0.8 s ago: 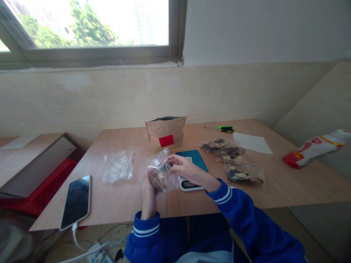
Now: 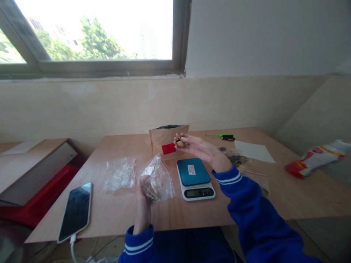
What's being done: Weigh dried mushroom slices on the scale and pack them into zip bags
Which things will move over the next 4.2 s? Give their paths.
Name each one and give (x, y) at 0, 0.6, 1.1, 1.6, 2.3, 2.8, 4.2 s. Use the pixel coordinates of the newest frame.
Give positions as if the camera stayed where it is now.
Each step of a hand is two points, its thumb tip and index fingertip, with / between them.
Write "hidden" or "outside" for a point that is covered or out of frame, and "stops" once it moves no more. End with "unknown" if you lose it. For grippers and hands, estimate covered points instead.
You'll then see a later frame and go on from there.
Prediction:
clear zip bag with red seal: (157, 180) (158, 182) (159, 183) (159, 182) (159, 177) (164, 182) (147, 185)
handful of dried mushroom slices: (180, 142) (170, 124) hidden hidden hidden hidden hidden
handful of dried mushroom slices: hidden hidden hidden hidden hidden (159, 191) (175, 117)
left hand: (141, 177)/(150, 175) (144, 179)/(152, 176) (146, 178)/(153, 176) (145, 178)/(153, 176) (146, 177)/(155, 173) (152, 176)/(158, 174) (130, 181)/(138, 178)
right hand: (181, 140)/(179, 136) (170, 126)/(165, 122) (170, 131)/(164, 132) (174, 129)/(167, 128) (159, 189)/(159, 183) (155, 201)/(155, 201) (173, 122)/(172, 119)

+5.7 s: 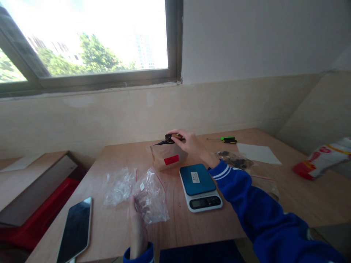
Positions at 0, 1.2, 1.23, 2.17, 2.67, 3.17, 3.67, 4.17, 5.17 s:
clear zip bag with red seal: (151, 197) (151, 197) (151, 197) (151, 183) (128, 181) (121, 185) stops
clear zip bag with red seal: (265, 187) (265, 187) (265, 187) (265, 187) (265, 187) (262, 187) (255, 179) (220, 204) (239, 215)
left hand: (134, 195)/(142, 189) (134, 194)/(142, 190) (134, 194)/(142, 190) (141, 183)/(137, 178) (118, 175)/(116, 173) (123, 179)/(114, 176) (224, 200)/(229, 201) (199, 194)/(203, 196) (195, 203)/(195, 221)
right hand: (173, 138)/(168, 135) (175, 141)/(165, 133) (175, 141)/(166, 130) (167, 204)/(162, 184) (246, 180)/(241, 175) (264, 184)/(261, 185) (229, 190)/(226, 193) (206, 201)/(202, 202) (226, 180)/(227, 183)

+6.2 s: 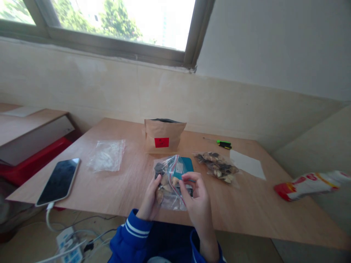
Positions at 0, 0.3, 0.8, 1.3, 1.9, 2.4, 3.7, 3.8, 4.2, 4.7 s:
clear zip bag with red seal: (171, 183) (169, 186) (165, 188) (163, 184) (155, 181) (153, 179) (160, 181) (159, 181) (157, 180) (152, 176)
handful of dried mushroom slices: hidden hidden (169, 188) (175, 168) (168, 117) (166, 129) hidden hidden hidden hidden
handful of dried mushroom slices: hidden hidden hidden hidden hidden hidden (156, 180) (155, 179) (165, 173) (171, 165)
left hand: (162, 174)/(169, 170) (158, 174)/(170, 171) (154, 172)/(162, 168) (154, 173)/(162, 168) (145, 175)/(152, 169) (142, 173)/(148, 168) (149, 174)/(157, 169) (150, 173)/(158, 168) (146, 171)/(158, 166) (141, 171)/(147, 164)
right hand: (182, 180)/(182, 178) (170, 189)/(170, 169) (167, 197)/(162, 185) (168, 174)/(167, 163) (159, 119)/(161, 115) (168, 131)/(161, 128) (151, 191)/(145, 178) (153, 190)/(144, 180) (160, 181)/(156, 176) (169, 167)/(165, 160)

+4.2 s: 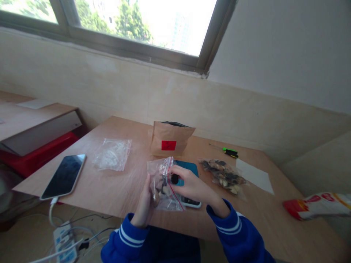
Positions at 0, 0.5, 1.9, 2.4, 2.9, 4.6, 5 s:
clear zip bag with red seal: (164, 185) (159, 180) (157, 180) (158, 181) (157, 181) (159, 188) (150, 183)
handful of dried mushroom slices: (172, 178) (178, 170) (180, 136) (178, 132) hidden hidden hidden
left hand: (152, 173)/(164, 170) (147, 174)/(153, 166) (144, 175)/(149, 167) (146, 176)/(151, 168) (143, 175)/(151, 167) (147, 175)/(157, 172) (136, 171)/(144, 167)
right hand: (167, 186)/(163, 181) (176, 172)/(172, 165) (181, 137)/(174, 133) (180, 134)/(174, 138) (171, 129)/(171, 137) unknown

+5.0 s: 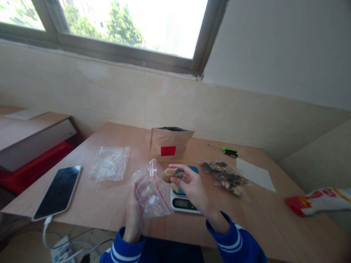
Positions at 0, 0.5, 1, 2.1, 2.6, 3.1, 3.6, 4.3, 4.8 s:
clear zip bag with red seal: (151, 191) (111, 161) stops
clear zip bag of mushroom slices: (218, 168) (218, 168) (218, 168) (218, 168) (225, 172) (229, 179) (180, 215) (158, 206) (192, 205)
handful of dried mushroom slices: (172, 177) (176, 118) (179, 128) hidden hidden hidden hidden hidden hidden
left hand: (136, 181)/(144, 175) (99, 151)/(105, 152) unknown
right hand: (170, 179)/(170, 167) (175, 120)/(176, 114) (178, 131)/(177, 124) (219, 165)/(221, 158) (222, 169)/(222, 164) (227, 171)/(223, 168) (188, 189)/(191, 184) (164, 210)/(157, 211) (209, 189)/(202, 188)

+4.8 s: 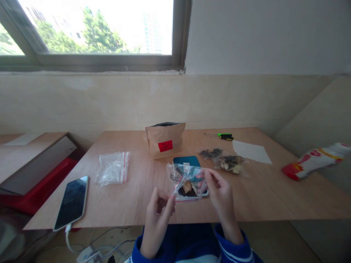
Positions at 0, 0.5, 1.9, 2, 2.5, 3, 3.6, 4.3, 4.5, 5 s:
clear zip bag of mushroom slices: (186, 183) (176, 198) (169, 195) (169, 195) (158, 191) (153, 192) (154, 192) (154, 192) (154, 192) (159, 193)
handful of dried mushroom slices: hidden hidden (171, 194) (172, 193) (174, 168) (169, 121) (172, 134) (169, 130) (171, 130) (176, 134)
left hand: (172, 197)/(169, 203) (166, 189)/(171, 187) (158, 186)/(166, 185) (157, 185)/(166, 185) (146, 185)/(158, 182) (139, 188)/(152, 185) (141, 187)/(154, 186) (142, 187)/(153, 188) (141, 187)/(152, 187) (147, 188)/(157, 190)
right hand: (205, 170)/(200, 172) (191, 177)/(192, 171) (167, 197)/(162, 183) (169, 198)/(164, 185) (176, 170)/(179, 161) (169, 122)/(165, 118) (174, 140)/(170, 134) (171, 136)/(169, 132) (172, 138)/(170, 132) (171, 138)/(172, 128)

